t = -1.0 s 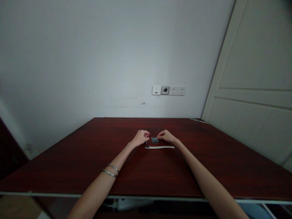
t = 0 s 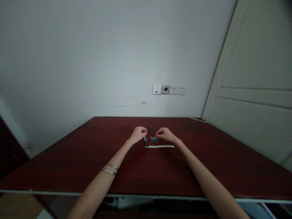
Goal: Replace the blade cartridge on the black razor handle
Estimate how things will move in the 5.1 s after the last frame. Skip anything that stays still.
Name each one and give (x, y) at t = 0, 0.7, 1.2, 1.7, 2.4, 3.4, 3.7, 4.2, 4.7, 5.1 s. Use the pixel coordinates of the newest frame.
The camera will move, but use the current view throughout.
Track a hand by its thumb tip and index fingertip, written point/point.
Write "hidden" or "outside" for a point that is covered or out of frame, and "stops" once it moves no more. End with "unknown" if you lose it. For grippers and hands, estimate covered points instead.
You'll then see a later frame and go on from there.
black and silver razor: (146, 139) (145, 135) (145, 134) (149, 128) (160, 124) (169, 125) (181, 123) (198, 130) (194, 131) (193, 132)
white toothbrush: (160, 147) (159, 146) (164, 145) (188, 135) (190, 138) (193, 139) stops
left hand: (146, 133)/(148, 132) (145, 137)/(143, 139) (147, 139)/(145, 137) (147, 134)/(146, 134) (156, 130)/(154, 133) (164, 132)/(160, 132) (164, 133)/(160, 133) (155, 144)/(153, 133) (154, 142)/(154, 133) (154, 142)/(154, 134)
right hand: (158, 136)/(156, 137) (165, 148)/(163, 147) (170, 146)/(168, 148) (188, 136)/(189, 138) (188, 138)/(190, 138) (161, 124)/(162, 126) (175, 121)/(174, 122) (194, 133)/(195, 135) (191, 135)/(191, 136) (190, 135)/(191, 136)

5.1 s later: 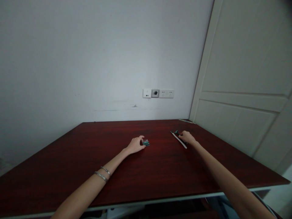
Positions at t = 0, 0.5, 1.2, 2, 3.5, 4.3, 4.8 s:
clear plastic blade cartridge case: (146, 142) (150, 140) (156, 142) (186, 137) stops
left hand: (145, 146)/(145, 138) (149, 145)/(149, 134) (156, 148)/(156, 135) (130, 136)/(129, 129) (127, 139)/(128, 135) (126, 141)/(128, 138) (127, 141)/(129, 139)
right hand: (179, 137)/(180, 138) (168, 138)/(164, 128) (160, 149)/(157, 141) (192, 141)/(186, 135) (161, 129)/(160, 128) (152, 137)/(152, 134) (152, 137)/(152, 134)

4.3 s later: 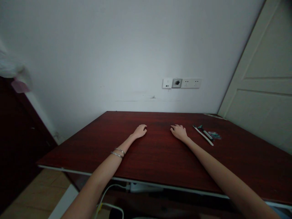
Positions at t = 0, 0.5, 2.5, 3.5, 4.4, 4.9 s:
white toothbrush: (204, 136) (204, 136) (201, 132) (165, 117) (158, 137) (158, 139)
left hand: (145, 129)/(147, 127) (146, 129)/(147, 127) (146, 129)/(147, 127) (167, 117)/(167, 122) (159, 130)/(157, 133) (160, 135)/(157, 136)
right hand: (171, 128)/(171, 126) (172, 129)/(171, 126) (202, 133)/(203, 132) (167, 123)/(167, 123) (166, 128)/(167, 133) (168, 130)/(172, 137)

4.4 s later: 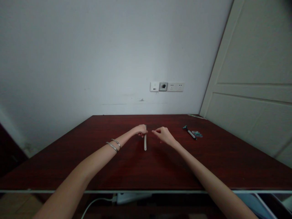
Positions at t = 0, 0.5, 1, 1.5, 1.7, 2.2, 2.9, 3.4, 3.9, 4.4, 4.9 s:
black and silver razor: (190, 133) (190, 133) (190, 133) (186, 128) (186, 128) (184, 126) (155, 122) (150, 123) (136, 134) (138, 137) (138, 138)
left hand: (147, 133)/(145, 136) (148, 138)/(145, 140) (149, 135)/(145, 138) (140, 125)/(137, 129) (139, 126)/(137, 130) (141, 125)/(139, 129) (156, 127)/(154, 130) (151, 128)/(150, 132) (138, 138)/(135, 140) (140, 142)/(137, 143) (143, 142)/(136, 143)
right hand: (152, 131)/(154, 136) (154, 133)/(159, 139) (164, 129)/(164, 131) (187, 130)/(189, 131) (188, 132)/(189, 130) (185, 130)/(186, 129) (155, 120)/(155, 121) (151, 122)/(151, 122) (187, 130)/(184, 125) (201, 136)/(195, 128) (200, 137)/(194, 128)

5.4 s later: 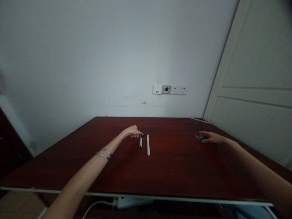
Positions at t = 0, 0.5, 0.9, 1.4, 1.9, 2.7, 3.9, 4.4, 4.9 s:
black and silver razor: (141, 141) (141, 141) (141, 141) (141, 141) (141, 141) (141, 141) (141, 141) (141, 135) (145, 130)
clear plastic blade cartridge case: (200, 137) (199, 136) (167, 138) (155, 140) stops
left hand: (141, 134)/(138, 137) (140, 132)/(137, 136) (140, 133)/(140, 137) (139, 134)/(140, 138) (138, 131)/(137, 135) (135, 134)/(133, 132) (142, 140)/(140, 140) (142, 136)/(140, 138) (146, 128)/(145, 132)
right hand: (203, 141)/(196, 133) (199, 139)/(197, 131) (169, 140)/(166, 130) (156, 144)/(153, 133) (155, 144)/(154, 133) (168, 135)/(167, 132) (168, 135)/(167, 132) (166, 127)/(166, 122) (149, 126)/(147, 128)

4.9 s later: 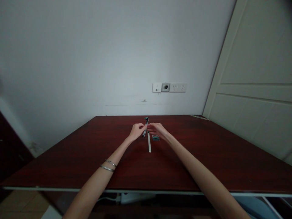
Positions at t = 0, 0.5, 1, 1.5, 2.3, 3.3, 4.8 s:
black and silver razor: (146, 127) (149, 128) (150, 130) (151, 134) (150, 133) (151, 134) (149, 124)
left hand: (146, 126)/(146, 129) (147, 126)/(147, 130) (141, 118)/(147, 120) (142, 121)/(148, 121) (144, 122)/(150, 121) (140, 121)/(145, 128) (152, 129)/(152, 124)
right hand: (149, 124)/(148, 126) (148, 124)/(147, 126) (148, 125)/(149, 128) (151, 124)/(148, 132) (148, 125)/(149, 133) (148, 125)/(148, 132) (148, 122)/(148, 121)

